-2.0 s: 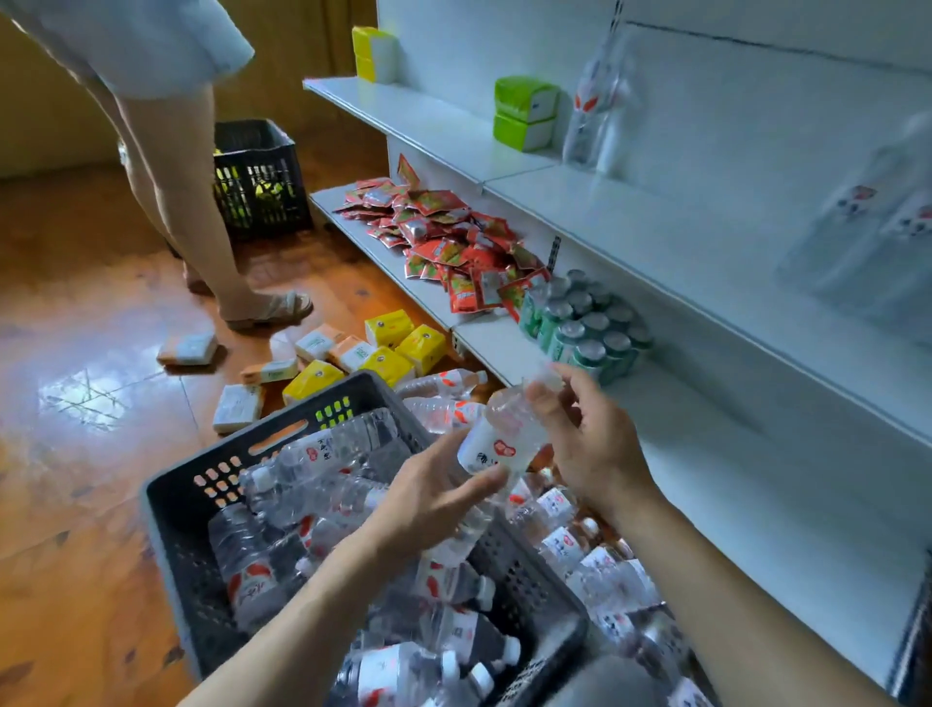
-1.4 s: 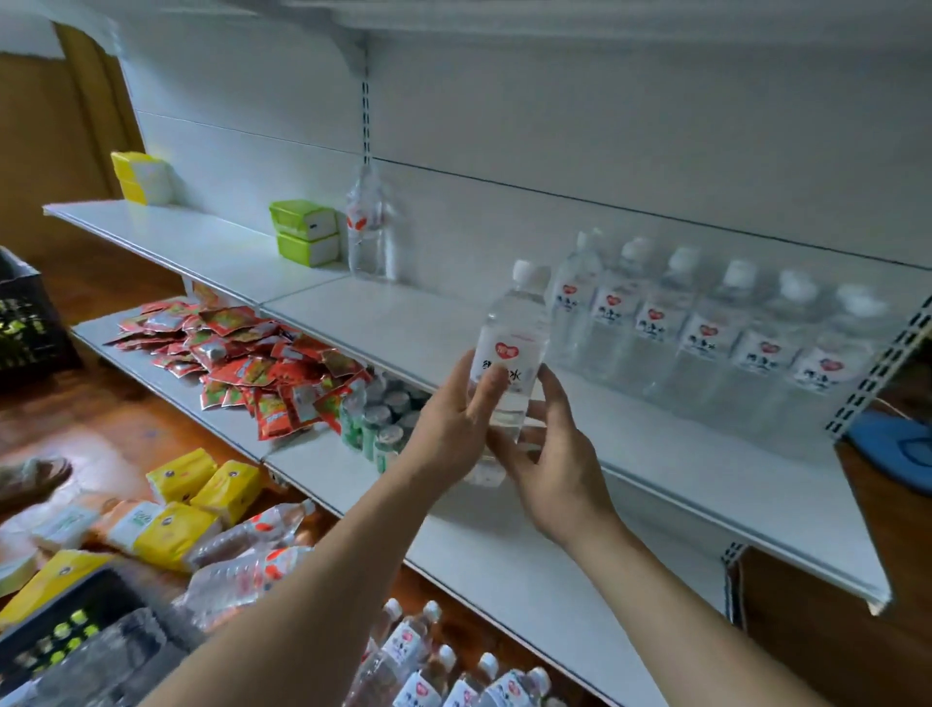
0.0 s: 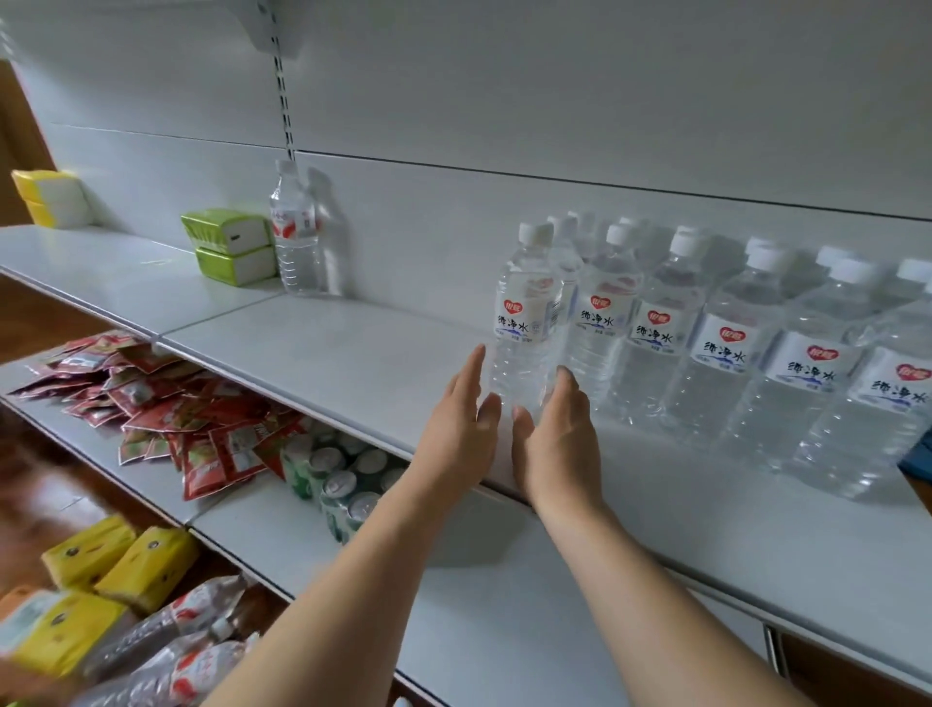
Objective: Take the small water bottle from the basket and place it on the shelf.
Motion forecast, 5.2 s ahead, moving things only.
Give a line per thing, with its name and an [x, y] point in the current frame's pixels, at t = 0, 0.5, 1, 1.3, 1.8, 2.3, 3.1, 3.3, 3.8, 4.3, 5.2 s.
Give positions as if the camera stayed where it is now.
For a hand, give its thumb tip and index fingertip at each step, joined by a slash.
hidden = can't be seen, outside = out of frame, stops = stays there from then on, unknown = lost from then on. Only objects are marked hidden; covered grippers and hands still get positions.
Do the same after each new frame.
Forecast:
small water bottle with heart label: hidden hidden outside outside outside outside [581, 375] [587, 358] [586, 334] stops
left hand: [493, 394]/[479, 344] [125, 693]/[124, 652] outside outside outside [186, 692]/[270, 641] [540, 377]/[553, 342] [532, 386]/[516, 340] [524, 405]/[528, 360] [388, 518]/[386, 470] outside
right hand: [521, 407]/[558, 367] outside/[200, 673] outside outside outside outside/[298, 634] [560, 440]/[622, 366] [564, 415]/[625, 350] [569, 396]/[617, 351] [439, 526]/[460, 487] outside

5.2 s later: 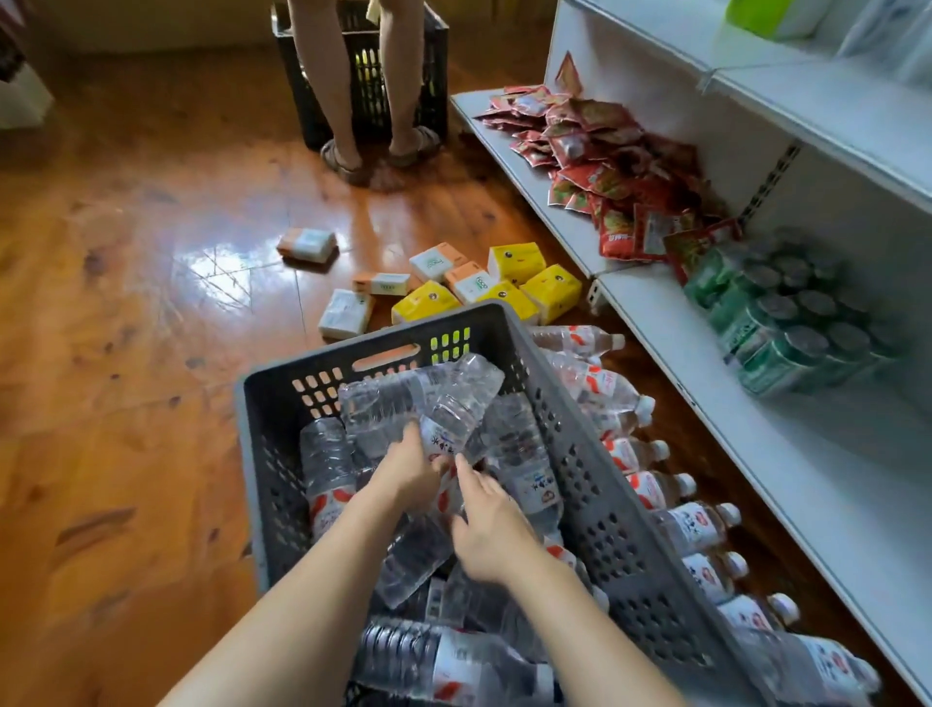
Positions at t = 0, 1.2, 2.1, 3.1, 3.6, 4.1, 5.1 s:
small water bottle with heart label: [453, 413] outside hidden outside stops
left hand: [448, 456]/[411, 419] outside unknown
right hand: [456, 509]/[461, 447] outside unknown

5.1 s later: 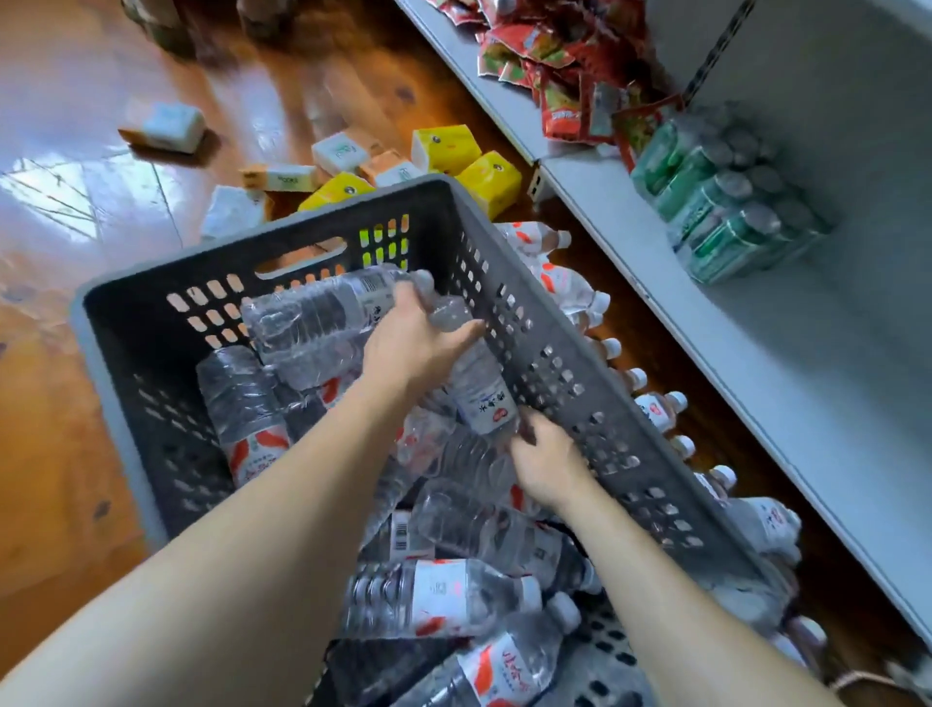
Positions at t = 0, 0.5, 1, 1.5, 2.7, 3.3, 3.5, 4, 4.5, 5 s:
small water bottle with heart label: [473, 373] [489, 373] outside hidden outside stops
small water bottle with heart label: [332, 308] [332, 308] [332, 308] [332, 308] [332, 308] [332, 308] [332, 308] [332, 308] [363, 305] [369, 275]
left hand: [483, 321]/[426, 305] [385, 293]/[400, 312] outside unknown
right hand: [506, 434]/[501, 410] [549, 428]/[567, 324] outside outside outside outside outside/[908, 274] [440, 342]/[454, 293] [401, 318]/[411, 276] [393, 302]/[401, 271]

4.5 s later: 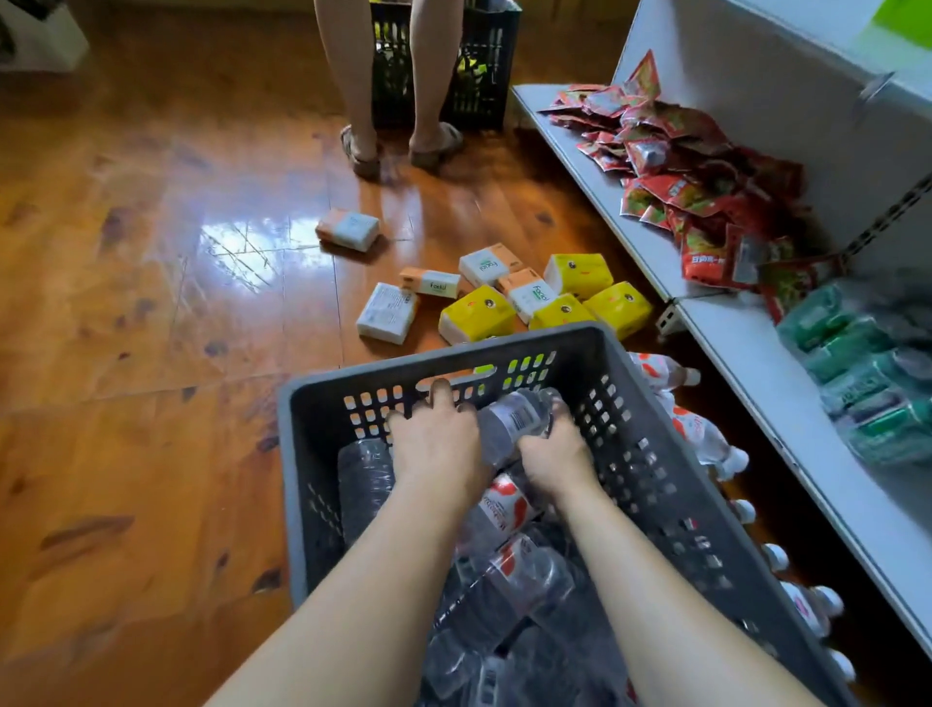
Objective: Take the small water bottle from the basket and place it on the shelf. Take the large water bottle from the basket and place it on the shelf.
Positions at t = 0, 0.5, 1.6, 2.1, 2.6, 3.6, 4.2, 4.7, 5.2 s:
small water bottle with heart label: [495, 426] [525, 419] hidden hidden hidden hidden hidden hidden hidden
dark gray plastic basket: [510, 532] [510, 532] [510, 532] [510, 532] [510, 532] [510, 532] [510, 532] [526, 652] [482, 577]
left hand: [479, 458]/[458, 412] [550, 473]/[522, 428] unknown

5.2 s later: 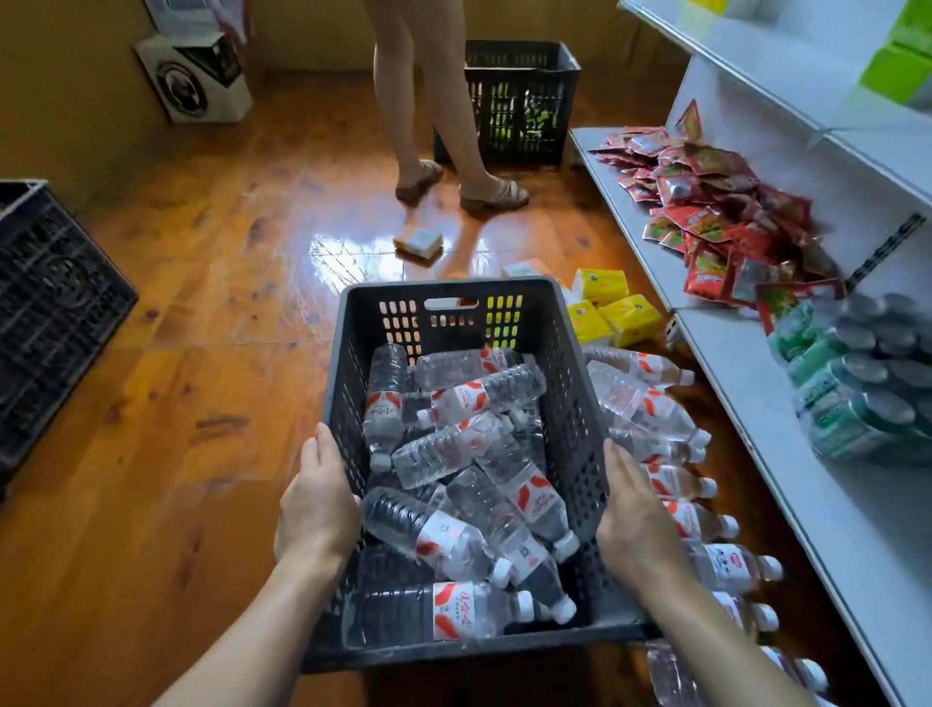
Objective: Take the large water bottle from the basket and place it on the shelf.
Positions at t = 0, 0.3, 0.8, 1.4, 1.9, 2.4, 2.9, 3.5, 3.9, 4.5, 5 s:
dark gray plastic basket: [466, 474] [442, 409] [441, 357] [443, 335] [449, 325] stops
large red-label Wahaha water bottle: [524, 488] [524, 488] [524, 488] [524, 488] [524, 488] [524, 488] [502, 367] [607, 292] [787, 217] outside outside
left hand: [337, 494]/[316, 424] [332, 436]/[318, 376] [344, 373]/[334, 324] [350, 339]/[342, 295] [426, 344]/[424, 304] [484, 361]/[505, 323] [487, 355]/[505, 316] [606, 267]/[602, 257] [834, 169]/[799, 169] outside outside
right hand: [617, 500]/[613, 431] [595, 448]/[591, 388] [580, 394]/[578, 344] [571, 359]/[571, 313] [517, 354]/[528, 318] [513, 384]/[527, 355] [493, 335]/[514, 316] [619, 230]/[670, 181] [838, 170]/[871, 141] outside outside

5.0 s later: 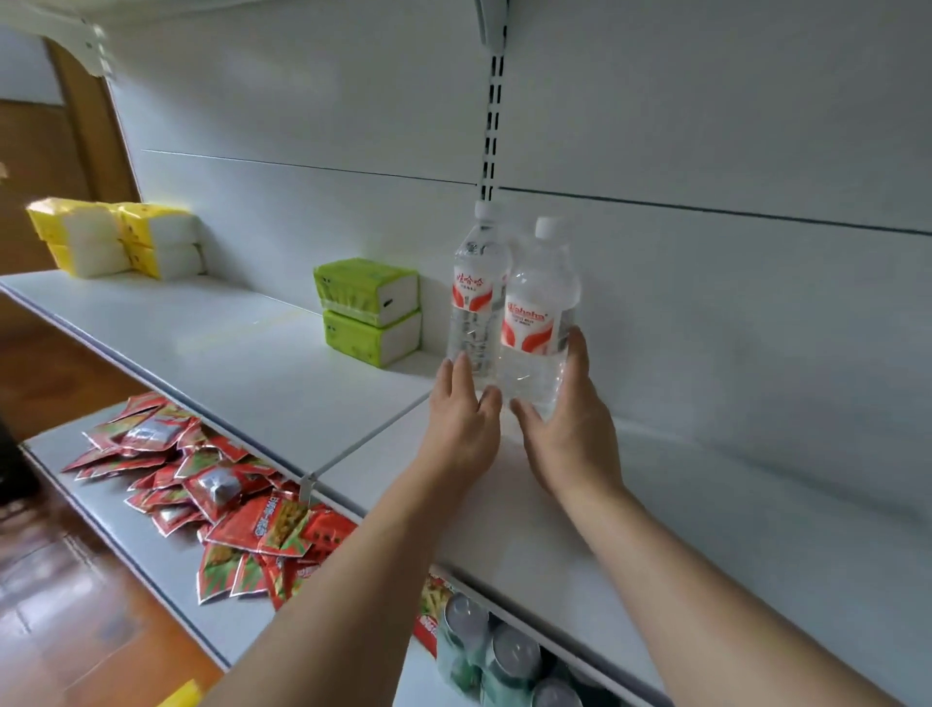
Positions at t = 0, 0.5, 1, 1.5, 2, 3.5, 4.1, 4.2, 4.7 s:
large red-label Wahaha water bottle: [534, 321] [523, 300] [522, 312] stops
large red-label Wahaha water bottle: hidden hidden hidden hidden hidden outside [661, 438] [631, 421] [587, 332]
left hand: [493, 386]/[460, 347] [480, 382]/[464, 328] [476, 390]/[461, 350] [262, 668]/[268, 639] outside unknown
right hand: [513, 396]/[572, 325] [511, 374]/[555, 323] [516, 406]/[550, 358] outside/[297, 682] unknown

